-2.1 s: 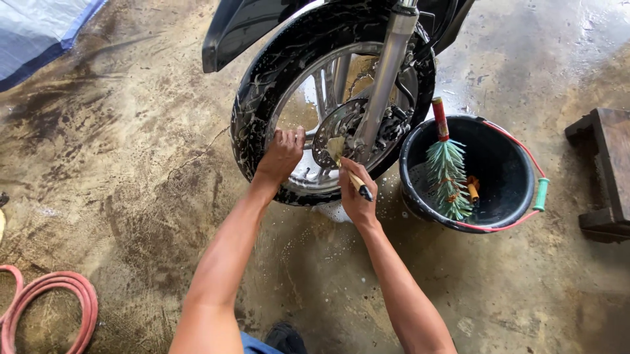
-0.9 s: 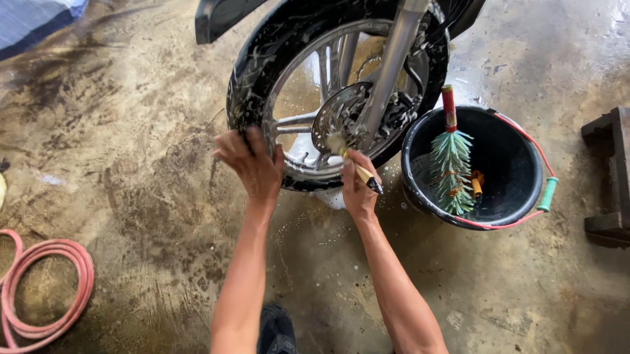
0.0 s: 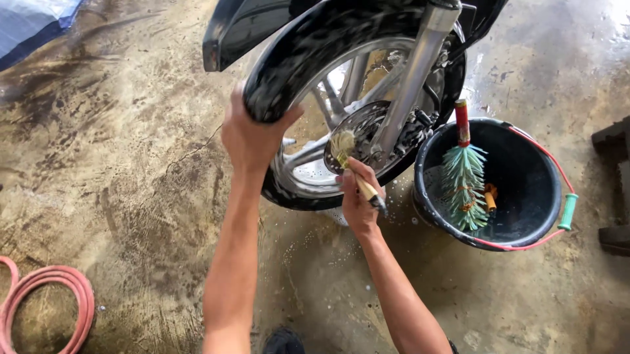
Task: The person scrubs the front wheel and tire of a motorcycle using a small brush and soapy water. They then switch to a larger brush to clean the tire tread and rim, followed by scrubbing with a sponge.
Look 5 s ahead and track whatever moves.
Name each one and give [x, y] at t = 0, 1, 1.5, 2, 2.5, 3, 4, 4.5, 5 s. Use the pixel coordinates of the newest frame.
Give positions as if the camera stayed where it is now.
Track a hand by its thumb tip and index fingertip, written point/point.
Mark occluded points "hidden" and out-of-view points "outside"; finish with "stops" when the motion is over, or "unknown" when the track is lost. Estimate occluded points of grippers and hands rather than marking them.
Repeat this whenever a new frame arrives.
small wooden-handled paintbrush: [359, 177] [364, 182] [364, 183] [383, 178] [373, 182] [374, 170] [395, 173] [409, 167] [424, 131]
left hand: [302, 114]/[248, 91] [340, 132]/[337, 122] [342, 133]/[334, 140] [348, 151]/[342, 158] [344, 163]/[343, 168] [337, 163]/[339, 167] [358, 157]/[356, 132] [358, 157]/[369, 128] [349, 164]/[374, 127]
right hand: [350, 175]/[350, 163] [355, 176]/[355, 166] [357, 175]/[356, 165] [376, 172]/[374, 162] [365, 176]/[362, 166] [368, 164]/[368, 152] [385, 166]/[388, 156] [397, 159]/[396, 150] [417, 134]/[410, 124]

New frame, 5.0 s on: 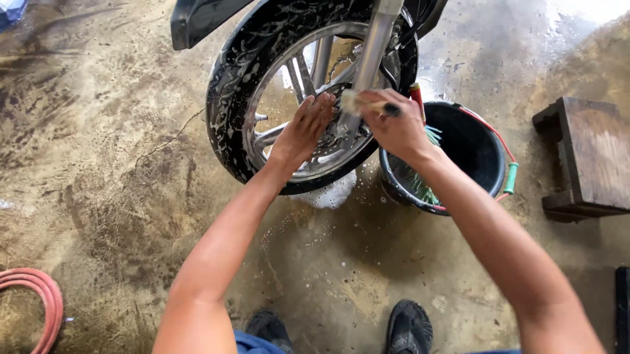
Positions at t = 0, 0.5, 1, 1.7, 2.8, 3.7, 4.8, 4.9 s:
small wooden-handled paintbrush: [369, 105] [376, 90] [370, 111] [371, 96] [357, 125] [356, 125] [133, 206] [101, 224]
left hand: [311, 146]/[330, 109] [315, 129]/[334, 107] [317, 122]/[335, 101] [319, 123]/[335, 98] [316, 136]/[328, 110] [304, 150]/[320, 119] [125, 239]/[77, 214] [100, 253]/[40, 235]
right hand: [363, 109]/[356, 100] [367, 102]/[370, 107] [367, 112]/[371, 117] [364, 103]/[365, 103] [348, 129]/[344, 119] [348, 134]/[351, 136] [149, 220]/[144, 209] [119, 237]/[108, 226]

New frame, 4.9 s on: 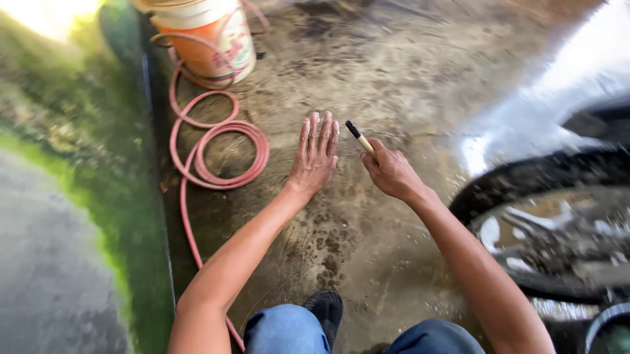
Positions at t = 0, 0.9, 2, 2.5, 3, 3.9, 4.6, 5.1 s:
small wooden-handled paintbrush: [364, 143] [168, 41] outside outside [210, 26] [424, 86] [623, 172] outside
tap lever handle: hidden outside outside outside [37, 14] hidden hidden hidden
left hand: [334, 154]/[336, 121] [137, 61]/[96, 24] outside/[77, 5] outside [175, 57]/[130, 9] [402, 106]/[416, 68] [568, 152]/[601, 133] [610, 155]/outside
right hand: [366, 158]/[363, 146] [175, 61]/[167, 49] outside [83, 1]/[89, 2] [206, 43]/[211, 42] [418, 100]/[420, 101] [596, 170]/[598, 182] outside

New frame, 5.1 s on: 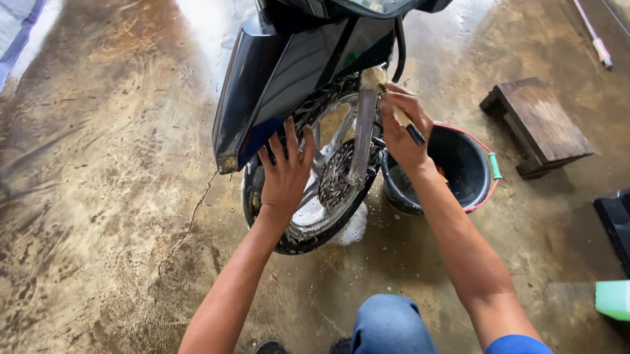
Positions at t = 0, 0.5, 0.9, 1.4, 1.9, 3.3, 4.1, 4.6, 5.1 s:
small wooden-handled paintbrush: [396, 108] [364, 143] [398, 154] hidden hidden [407, 237] stops
large green bristle brush with red handle: [419, 169] [419, 169] [419, 169] [419, 169] [419, 169] [438, 233] [418, 214] [476, 198] [370, 172]
tangled orange cord: [443, 177] [443, 177] [443, 177] [443, 177] [443, 177] [443, 177] [393, 217] [405, 210] [420, 208]
left hand: [303, 143]/[304, 123] [334, 154]/[339, 132] [361, 176]/[363, 158] [399, 196]/[410, 183] [403, 241]/[405, 240] [377, 201]/[367, 204] [371, 193]/[373, 178] [401, 199]/[393, 209] [333, 166]/[338, 152]
right hand: [380, 101]/[384, 96] [357, 144]/[358, 147] [382, 161]/[382, 153] [415, 197]/[417, 196] [396, 176]/[389, 187] [462, 264]/[474, 286] [451, 263]/[449, 276] [535, 261]/[538, 275] [396, 244]/[395, 230]

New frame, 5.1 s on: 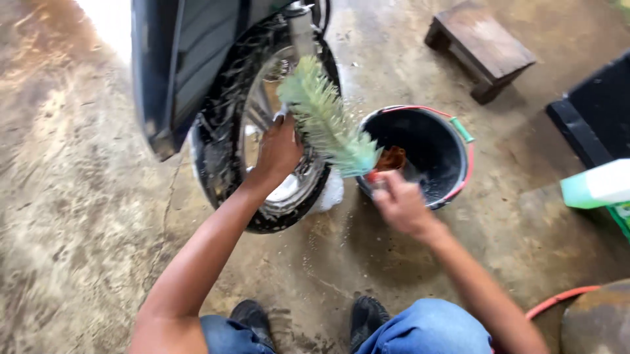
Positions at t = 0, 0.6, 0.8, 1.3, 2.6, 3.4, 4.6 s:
large green bristle brush with red handle: [333, 128] [308, 114] [304, 135] [300, 145] [319, 159] [323, 151] [325, 138]
motorcycle front wheel: [268, 133] [279, 119] [274, 119] [285, 121] [285, 128] [285, 124] [287, 123]
left hand: [294, 133]/[295, 118] [283, 126]/[282, 106] [270, 113]/[270, 96] [273, 116]/[271, 91] [271, 129]/[257, 78] [270, 179]/[212, 168] [266, 168]/[213, 154]
right hand: [378, 193]/[374, 180] [310, 161]/[304, 173] [307, 185]/[305, 193] [303, 193]/[303, 206] [320, 210]/[325, 212] [328, 195]/[324, 199] [338, 186]/[328, 192]

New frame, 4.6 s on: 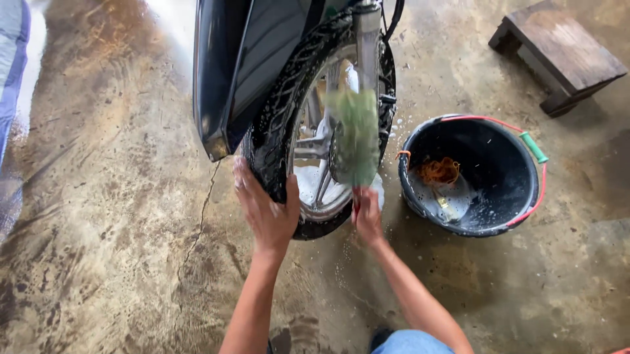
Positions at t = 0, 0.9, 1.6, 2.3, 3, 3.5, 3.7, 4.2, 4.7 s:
large green bristle brush with red handle: [356, 146] [356, 166] [349, 167] [351, 142] [346, 135] [342, 160] [339, 142] [340, 121] [337, 124]
motorcycle front wheel: [320, 128] [322, 130] [325, 129] [333, 128] [320, 129] [309, 129] [304, 130] [300, 129] [298, 127]
left hand: [296, 173]/[246, 155] [299, 179]/[246, 163] [291, 150]/[255, 119] [291, 152]/[257, 122] [285, 151]/[250, 113] [283, 152]/[245, 115] [281, 152]/[243, 116] stops
right hand: [365, 195]/[355, 199] [349, 219]/[344, 226] [338, 215]/[345, 219] [344, 193]/[347, 195] [341, 189]/[337, 193] [333, 216]/[336, 202] [329, 194]/[330, 187] [335, 157]/[328, 167] [331, 161]/[325, 175]

